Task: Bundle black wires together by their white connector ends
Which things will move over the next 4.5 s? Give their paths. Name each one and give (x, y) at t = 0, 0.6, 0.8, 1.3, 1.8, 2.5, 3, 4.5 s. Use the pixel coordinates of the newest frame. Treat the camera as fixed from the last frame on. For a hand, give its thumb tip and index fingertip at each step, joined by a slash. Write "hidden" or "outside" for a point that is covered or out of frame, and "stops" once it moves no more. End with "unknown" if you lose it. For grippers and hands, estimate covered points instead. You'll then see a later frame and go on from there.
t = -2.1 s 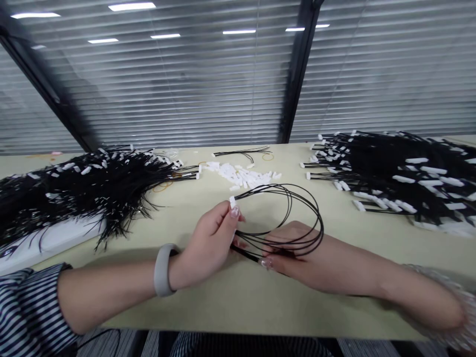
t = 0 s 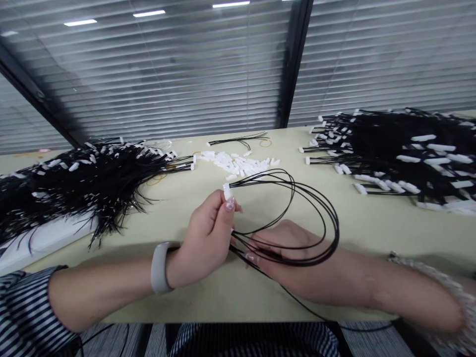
black wire bundle with white connectors: (289, 228) (295, 237) (295, 237) (269, 216) (263, 206) (268, 234) (274, 240) (279, 252)
left hand: (231, 200)/(237, 213) (233, 201)/(241, 216) (233, 202)/(241, 216) (230, 191)/(236, 207) (222, 185)/(227, 201) (234, 196)/(239, 214) (233, 201)/(240, 218) (246, 209)/(245, 232)
right hand: (251, 254)/(254, 267) (247, 263)/(261, 277) (246, 264)/(265, 274) (283, 230)/(283, 237) (310, 178)/(297, 160) (279, 199)/(274, 206) (282, 210)/(280, 221) (275, 220)/(276, 232)

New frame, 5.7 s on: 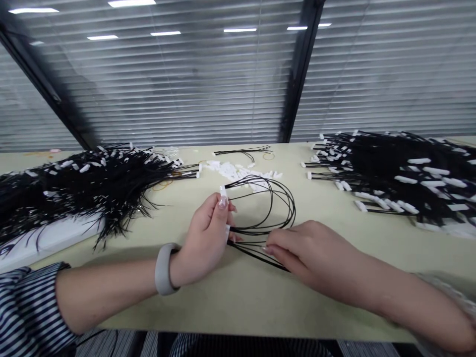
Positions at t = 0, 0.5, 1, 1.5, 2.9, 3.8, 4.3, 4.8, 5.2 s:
black wire bundle with white connectors: (264, 218) (260, 218) (281, 243) (279, 260) (271, 220) (268, 218) (264, 215) (265, 213) (272, 247)
left hand: (228, 197)/(234, 211) (225, 193)/(230, 208) (242, 206)/(246, 222) (247, 220)/(251, 236) (224, 194)/(233, 208) (236, 196)/(237, 209) (237, 199)/(237, 207) unknown
right hand: (272, 247)/(283, 259) (325, 209)/(315, 188) (322, 191)/(320, 167) (280, 224)/(280, 236) unknown

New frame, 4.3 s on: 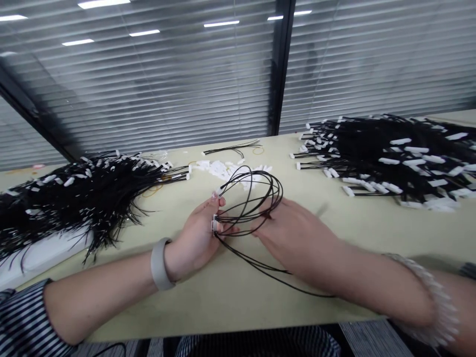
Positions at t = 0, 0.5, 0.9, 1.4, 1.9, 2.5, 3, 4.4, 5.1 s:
black wire bundle with white connectors: (251, 210) (241, 210) (260, 242) (260, 249) (264, 255) (266, 259) (253, 220) (241, 210) (246, 215)
right hand: (259, 230)/(251, 232) (371, 173)/(355, 123) (266, 215)/(264, 226) (266, 224)/(275, 239) (264, 224)/(260, 231) (263, 220)/(265, 227) (251, 277)/(266, 270) (302, 182)/(298, 177) (325, 149)/(318, 127)

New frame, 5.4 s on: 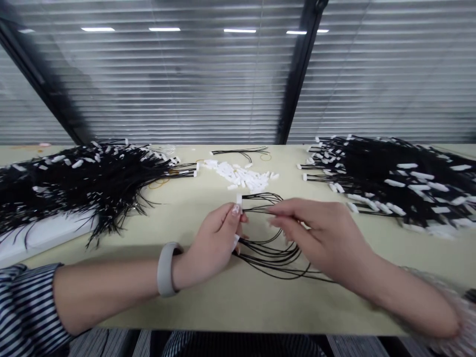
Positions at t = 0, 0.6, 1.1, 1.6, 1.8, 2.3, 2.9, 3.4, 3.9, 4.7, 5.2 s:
black wire bundle with white connectors: (271, 243) (270, 251) (276, 254) (272, 245) (265, 217) (251, 204) (270, 246) (271, 246) (271, 246) (273, 257) (264, 228)
left hand: (240, 205)/(246, 223) (242, 211)/(249, 229) (248, 218)/(249, 239) (241, 205)/(244, 223) (228, 194)/(233, 208) (219, 192)/(224, 202) (241, 206)/(246, 226) (239, 203)/(243, 225) (238, 203)/(242, 224) (247, 211)/(249, 234) (236, 198)/(240, 215)
right hand: (282, 216)/(272, 209) (277, 229)/(272, 240) (279, 227)/(283, 244) (282, 214)/(277, 217) (299, 204)/(318, 222) (302, 209)/(296, 209) (284, 222)/(270, 206) (288, 232)/(285, 242) (286, 232)/(285, 242) (277, 231)/(280, 240) (286, 217)/(295, 220)

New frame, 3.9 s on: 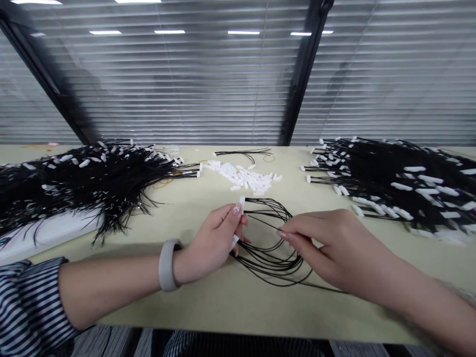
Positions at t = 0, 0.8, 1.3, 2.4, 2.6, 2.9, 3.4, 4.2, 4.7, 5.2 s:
black wire bundle with white connectors: (274, 248) (275, 259) (267, 229) (278, 248) (277, 251) (277, 252) (278, 261) (349, 218) hidden hidden
left hand: (241, 204)/(245, 225) (250, 212)/(251, 235) (239, 199)/(243, 216) (247, 212)/(250, 233) (245, 210)/(249, 230) (246, 210)/(250, 231) (251, 218)/(252, 239) (283, 354)/(279, 316) (199, 162)/(202, 162) (204, 154)/(201, 153)
right hand: (289, 234)/(288, 244) (280, 233)/(282, 242) (289, 219)/(298, 222) (294, 221)/(292, 212) (286, 228)/(276, 231) (290, 226)/(285, 236) (281, 228)/(283, 243) (449, 126)/(448, 115) unknown

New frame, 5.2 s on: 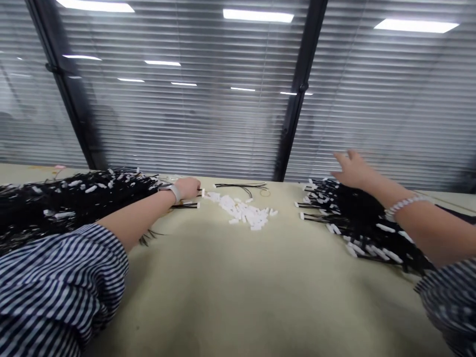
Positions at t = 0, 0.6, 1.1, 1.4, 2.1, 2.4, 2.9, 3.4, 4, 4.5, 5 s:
black wire bundle with white connector: (178, 192) (236, 147) (265, 212) (270, 205) (301, 278) (305, 317) (305, 312) (304, 315) (306, 326) (309, 329) (319, 339)
small white connector: hidden hidden hidden hidden hidden (256, 226) (254, 253) (244, 272) (244, 273) (246, 273) (255, 302)
left hand: (206, 186)/(204, 185) (276, 83)/(274, 85) (291, 135)/(297, 118) (301, 110)/(297, 113) (261, 272)/(257, 270) (252, 297)/(257, 306) (253, 297)/(249, 287) (253, 286)/(259, 300) (258, 300)/(252, 303) (250, 299)/(250, 316) (242, 317)/(250, 323)
right hand: (332, 165)/(334, 154) (230, 143)/(241, 114) (251, 184)/(239, 188) (274, 175)/(241, 178) (279, 272)/(270, 245) (257, 229)/(255, 226) (256, 251)/(255, 255) (248, 267)/(244, 276) (244, 275)/(244, 281) (248, 280)/(252, 278) (267, 306)/(283, 324)

